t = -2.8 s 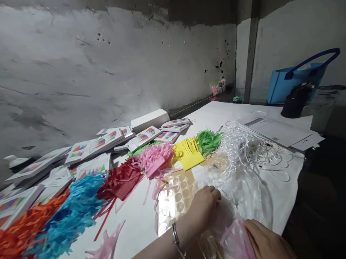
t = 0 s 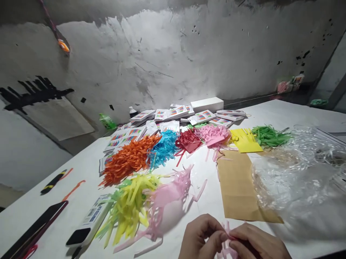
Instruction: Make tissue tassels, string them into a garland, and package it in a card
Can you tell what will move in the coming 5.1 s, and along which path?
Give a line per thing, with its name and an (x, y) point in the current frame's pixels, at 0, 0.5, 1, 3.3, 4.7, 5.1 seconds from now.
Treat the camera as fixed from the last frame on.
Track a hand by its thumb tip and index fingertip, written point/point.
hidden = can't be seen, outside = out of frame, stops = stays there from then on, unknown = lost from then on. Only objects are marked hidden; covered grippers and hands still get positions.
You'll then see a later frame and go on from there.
pink tissue tassel: (227, 247) (174, 229) (138, 216) (134, 212) stops
pink fringed tissue tassel: (168, 201) (168, 201) (169, 188) (197, 229) (189, 231) (189, 233)

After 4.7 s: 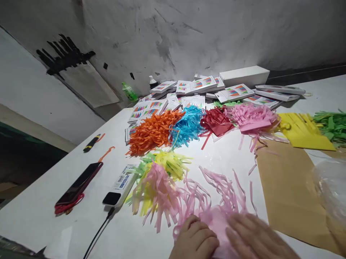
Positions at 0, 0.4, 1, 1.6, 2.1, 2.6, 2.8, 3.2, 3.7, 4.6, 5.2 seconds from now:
pink fringed tissue tassel: (217, 223) (214, 223) (219, 221) (218, 218) (225, 234) (226, 233) (225, 236) (223, 231) (222, 235) (225, 239) (225, 242)
left hand: (217, 247)/(218, 245) (201, 234)/(203, 242) (203, 216)/(203, 228) (205, 211)/(205, 211) (211, 226)/(220, 227) (220, 244)/(224, 238) (220, 240)/(222, 243) (207, 224)/(208, 232) (215, 232)/(217, 238) (216, 232)/(216, 237) (222, 237)/(219, 244)

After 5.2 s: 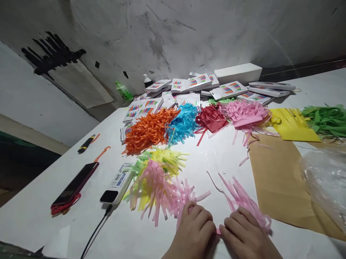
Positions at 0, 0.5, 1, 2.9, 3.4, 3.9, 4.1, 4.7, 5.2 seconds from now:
pink fringed tissue tassel: (218, 229) (225, 233) (228, 232) hidden outside outside outside outside outside
left hand: (216, 225)/(213, 232) (213, 226)/(213, 231) (222, 228)/(218, 235) unknown
right hand: (232, 230)/(222, 232) (247, 233)/(240, 242) (248, 235)/(233, 236) unknown

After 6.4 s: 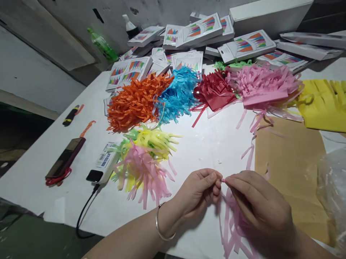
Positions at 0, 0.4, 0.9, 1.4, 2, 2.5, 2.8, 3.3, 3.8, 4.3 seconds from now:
pink fringed tissue tassel: (235, 217) (235, 219) (238, 222) (238, 227) (239, 228) (239, 225) (239, 226) (239, 228) (241, 229) (241, 231)
left hand: (219, 174)/(220, 181) (220, 175)/(219, 185) (222, 180)/(222, 188) (224, 184)/(224, 188) (220, 182)/(223, 191) (224, 184)/(228, 187) (223, 182)/(225, 189) (226, 183)/(227, 185) (228, 188)/(227, 186) (228, 188)/(228, 186)
right hand: (233, 191)/(223, 182) (233, 190)/(221, 184) (230, 189)/(224, 194) (232, 191)/(227, 198) (230, 190)/(225, 196) (234, 188)/(227, 191) (232, 189)/(226, 192) (230, 186)/(226, 191) (233, 188)/(228, 192) (231, 189)/(227, 196)

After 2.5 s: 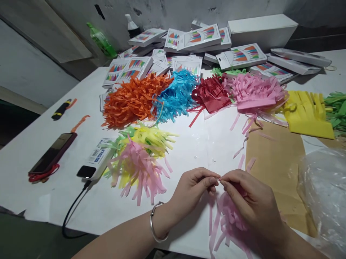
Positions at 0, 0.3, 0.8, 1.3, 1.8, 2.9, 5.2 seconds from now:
pink fringed tissue tassel: (230, 214) (230, 216) (230, 217) (231, 218) (231, 220) (234, 221) (237, 206)
right hand: (226, 182)/(220, 185) (224, 183)/(219, 186) (223, 180)/(219, 185) (225, 182)/(221, 185) (224, 183)/(220, 189) (225, 185)/(221, 191) unknown

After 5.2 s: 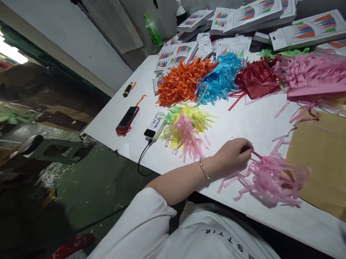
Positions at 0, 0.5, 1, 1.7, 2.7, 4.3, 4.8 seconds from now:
pink fringed tissue tassel: (271, 178) (270, 174) (275, 183) (255, 192) hidden hidden hidden
red fringed tissue sheets: (258, 79) (258, 79) (258, 79) (258, 79) (263, 66) (285, 131) (283, 143)
left hand: (249, 152)/(253, 153) (250, 151)/(252, 152) (259, 154)/(263, 157) (254, 152)/(254, 149) (264, 88)/(262, 83) (286, 107)/(272, 108) (294, 116)/(275, 114)

